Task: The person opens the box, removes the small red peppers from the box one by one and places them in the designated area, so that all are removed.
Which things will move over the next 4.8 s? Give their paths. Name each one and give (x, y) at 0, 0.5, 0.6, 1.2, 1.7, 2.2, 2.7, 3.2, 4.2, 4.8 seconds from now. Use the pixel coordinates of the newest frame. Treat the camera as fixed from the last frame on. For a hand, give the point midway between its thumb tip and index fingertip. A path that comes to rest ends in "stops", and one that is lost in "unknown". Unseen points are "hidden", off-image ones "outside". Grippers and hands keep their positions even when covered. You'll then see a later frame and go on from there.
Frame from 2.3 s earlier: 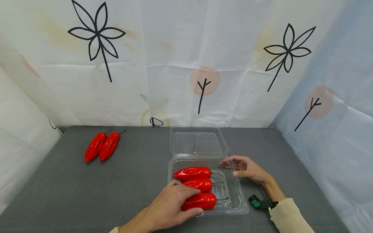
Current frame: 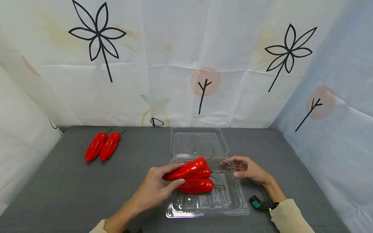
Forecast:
small red pepper: (186, 170) (162, 149) (157, 146) (136, 144) (127, 146) (125, 146) (123, 146) (122, 146) stops
left hand: (184, 174) (159, 152) (154, 149) (132, 147) (123, 148) (121, 148) (118, 146) (118, 146) (116, 145) (119, 140)

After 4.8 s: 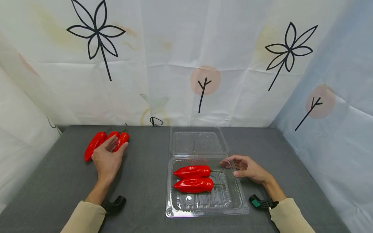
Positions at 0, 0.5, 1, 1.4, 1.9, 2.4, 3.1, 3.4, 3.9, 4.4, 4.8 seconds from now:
small red pepper: (194, 185) (194, 185) (194, 185) (194, 185) (195, 186) (196, 188) (196, 189) (197, 187) (198, 178) (187, 163) (172, 149)
left hand: (119, 139) (138, 140) (170, 159) (187, 176) (199, 188) (198, 191) (196, 192) (197, 190) (198, 181) (187, 165) (171, 152)

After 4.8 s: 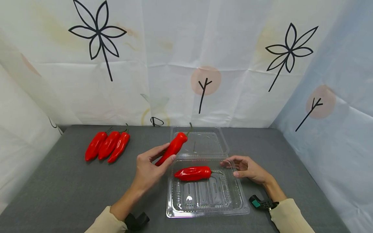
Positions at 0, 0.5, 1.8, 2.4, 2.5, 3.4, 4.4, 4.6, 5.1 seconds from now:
small red pepper: (172, 150) (151, 141) (135, 146) (136, 146) (136, 146) (133, 146) stops
left hand: (171, 152) (149, 141) (132, 145) (133, 145) (133, 145) (130, 144) (130, 140) (137, 139) (166, 152)

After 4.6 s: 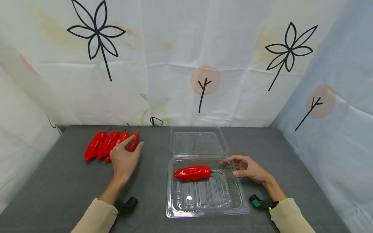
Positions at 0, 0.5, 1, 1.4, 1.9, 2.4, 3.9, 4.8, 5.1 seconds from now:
small red pepper: (193, 173) (193, 173) (193, 173) (193, 173) (194, 173) (195, 173) (196, 180) (199, 174) (197, 166)
left hand: (136, 139) (165, 152) (184, 167) (193, 174) (198, 176) (200, 175) (199, 182) (203, 176) (201, 167)

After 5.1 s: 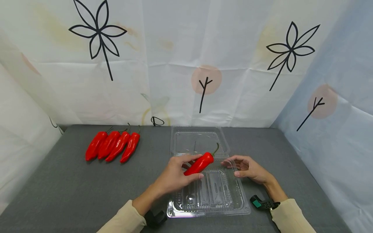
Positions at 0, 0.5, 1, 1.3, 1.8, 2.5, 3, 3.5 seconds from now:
small red pepper: (198, 166) (176, 144) (153, 138) (151, 143) (151, 146) (149, 146) (147, 145) (145, 144)
left hand: (202, 167) (178, 142) (153, 136) (150, 140) (150, 145) (149, 143) (146, 143) (143, 142)

